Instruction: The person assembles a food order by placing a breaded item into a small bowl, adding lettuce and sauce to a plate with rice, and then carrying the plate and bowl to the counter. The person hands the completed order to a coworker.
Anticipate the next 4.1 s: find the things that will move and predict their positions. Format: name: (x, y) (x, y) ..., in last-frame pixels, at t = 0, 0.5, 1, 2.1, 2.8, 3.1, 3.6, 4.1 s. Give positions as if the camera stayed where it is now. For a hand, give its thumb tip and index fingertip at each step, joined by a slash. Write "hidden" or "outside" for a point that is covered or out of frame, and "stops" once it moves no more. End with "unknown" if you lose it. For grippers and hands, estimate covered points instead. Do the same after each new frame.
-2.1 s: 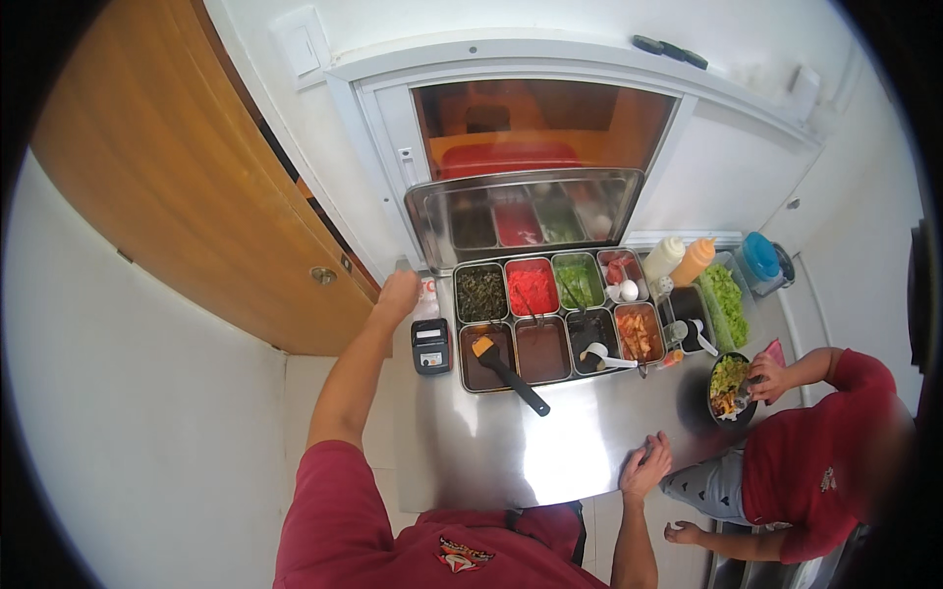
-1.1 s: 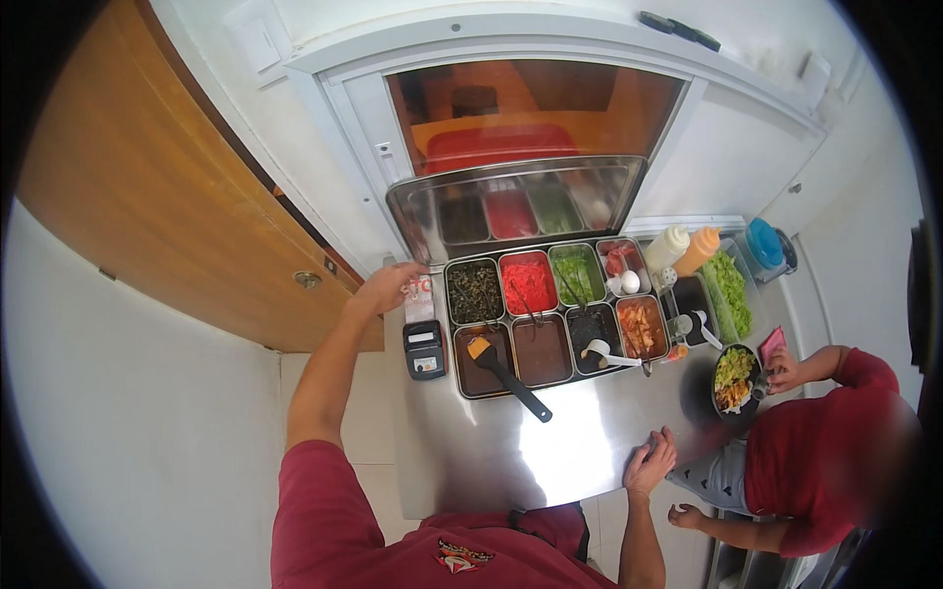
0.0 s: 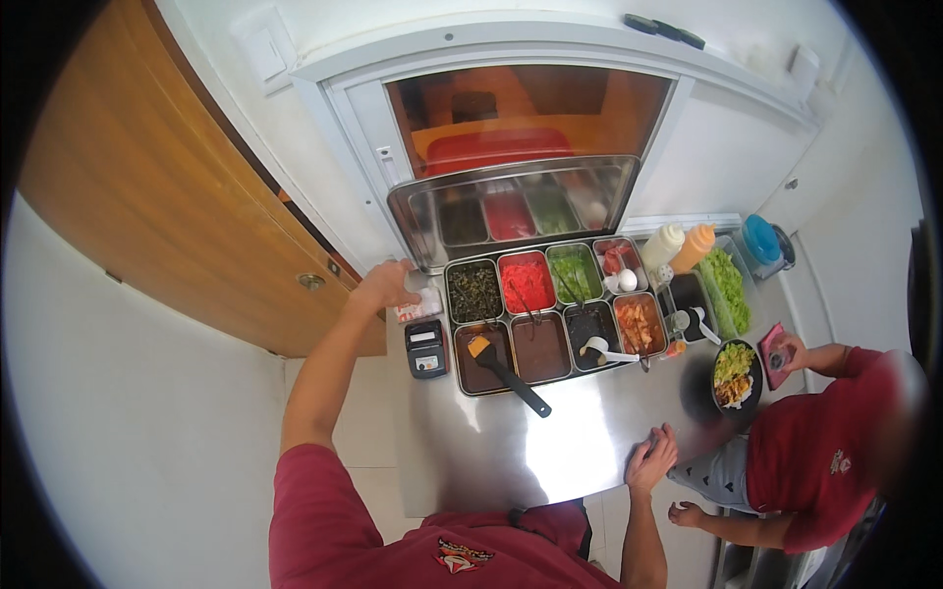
black bowl of rice, meat and lettuce: (735, 377) (735, 377) (735, 377) (735, 377) (735, 377) (735, 377) (712, 392) (652, 431)
white paper order slip: hidden outside hidden (481, 310) (428, 364) (359, 374) (314, 321) hidden
wooden door: (177, 203) (177, 203) (177, 203) (177, 203) (177, 203) (177, 203) (177, 203) (203, 231)
left hand: (416, 298)/(406, 275) (411, 128)/(411, 126) outside (459, 338)/(455, 270) (412, 377)/(394, 319) (350, 383)/(340, 338) (307, 300)/(309, 293) (312, 241)/(318, 221)
right hand: (646, 445)/(657, 431) (644, 441)/(654, 428) (645, 444)/(656, 430) (644, 439)/(654, 427) (658, 425)/(671, 416) (708, 399)/(700, 403) (686, 419)/(680, 410) (632, 467)/(621, 456)

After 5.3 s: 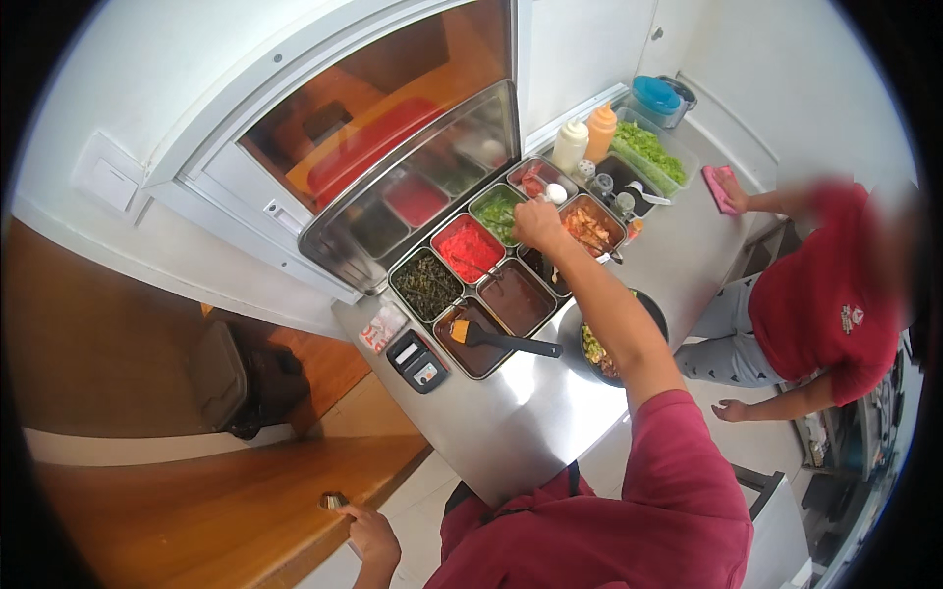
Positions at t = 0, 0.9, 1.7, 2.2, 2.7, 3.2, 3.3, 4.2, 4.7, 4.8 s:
black bowl of rice, meat and lettuce: (603, 346) (603, 346) (603, 346) (603, 346) (603, 346) (603, 346) (603, 346) (603, 346) (634, 339) (639, 344)
white paper order slip: (354, 548) (384, 586) hidden hidden hidden hidden hidden (407, 584) hidden hidden
small metal tongs: hidden (538, 202) (544, 208) (585, 230) (668, 361) (671, 369) (678, 368) (549, 241) stops
wooden door: (221, 515) (244, 528) (255, 530) (269, 530) (314, 515) (322, 517) (326, 519) (307, 532) (319, 535) (322, 539)
left hand: (367, 527)/(352, 511) (412, 566)/(407, 564) (419, 565)/(414, 562) (423, 567)/(419, 563) (411, 561)/(409, 557) (413, 556)/(410, 550) (414, 558)/(412, 551) (437, 564)/(427, 560) (423, 576)/(417, 572) (423, 576)/(417, 572)
right hand: (519, 227)/(523, 223) (544, 209)/(547, 205) (556, 219)/(560, 215) (611, 246)/(610, 236) (689, 380)/(691, 371) (689, 389)/(693, 378) (697, 387)/(702, 374) (661, 299)/(666, 282) (656, 384)/(652, 371) (659, 388)/(655, 377)

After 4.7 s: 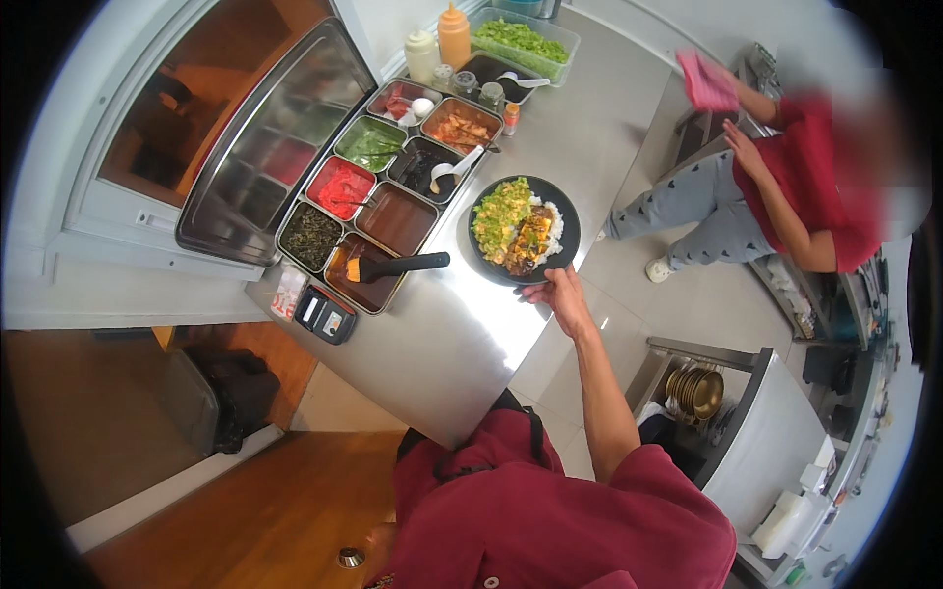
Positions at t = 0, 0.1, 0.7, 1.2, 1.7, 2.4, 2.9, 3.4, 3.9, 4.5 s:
black bowl of rice, meat and lettuce: (523, 230) (529, 234) (440, 308) (270, 341) (246, 262) (279, 162) (278, 106) (260, 74) (225, 84) (159, 105)
white paper order slip: hidden hidden hidden hidden hidden (252, 294) (164, 109) (200, 54) (180, 78) (148, 98)
wooden door: (273, 518) (277, 522) (245, 527) (185, 534) (185, 534) hidden hidden hidden hidden hidden
left hand: (396, 539)/(391, 536) (396, 538)/(391, 536) (386, 528)/(386, 525) (391, 508)/(392, 504) (321, 436)/(322, 434) (246, 288)/(248, 286) (160, 106)/(164, 93) (205, 44)/(207, 40) (182, 71)/(177, 73) (144, 99)/(141, 105)
right hand: (548, 272)/(544, 259) (553, 277)/(549, 265) (441, 411)/(429, 379) (231, 385)/(235, 382) (210, 286)/(212, 285) (245, 173)/(248, 171) (247, 104)/(250, 105) (248, 60)/(249, 64) (216, 64)/(215, 69) (156, 77)/(156, 82)

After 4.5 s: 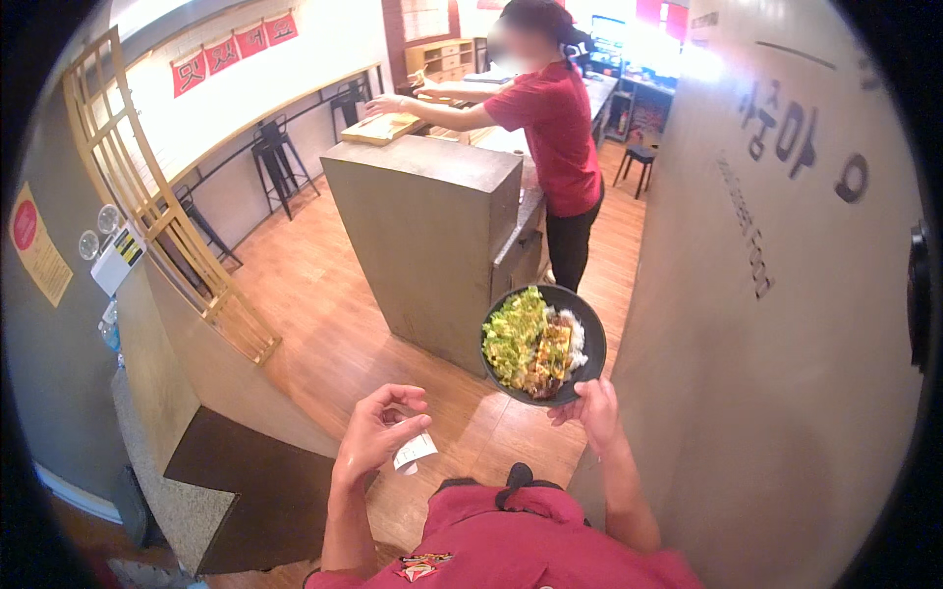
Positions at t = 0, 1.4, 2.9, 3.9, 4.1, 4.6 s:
black bowl of rice, meat and lettuce: (542, 345) (477, 122) (424, 114) (417, 124) stops
white paper order slip: (414, 449) (476, 206) hidden (463, 238) stops
left hand: (428, 418)/(418, 392) (467, 193)/(448, 187) unknown
right hand: (578, 384)/(565, 377) (503, 131)/(497, 139) (442, 112)/(440, 120) (440, 120)/(432, 127) (439, 118)/(432, 123) (485, 142)/(476, 145)

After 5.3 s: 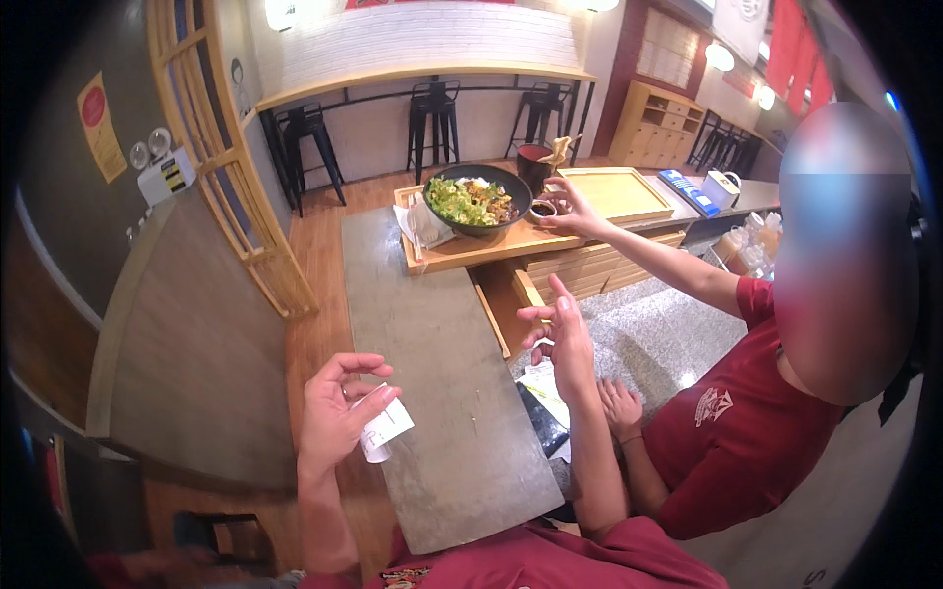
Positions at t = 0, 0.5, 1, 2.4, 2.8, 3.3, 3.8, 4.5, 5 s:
white paper order slip: (383, 424) (308, 424) (250, 402) hidden (441, 237) hidden hidden (405, 267) (380, 257)
left hand: (390, 392)/(375, 362) (314, 401)/(313, 379) (263, 389)/(264, 372) (410, 260)/(419, 273) (428, 242)/(435, 259) (433, 244)/(438, 262) (428, 252)/(434, 269) (407, 273)/(417, 284) (374, 264)/(385, 278)
right hand: (561, 297)/(549, 280) (425, 429)/(435, 399) (344, 378)/(346, 379) (340, 284)/(344, 283) (349, 261)/(347, 265) (342, 262)/(342, 265) (350, 264)/(349, 266) (328, 245)/(337, 247) (235, 255)/(244, 253)

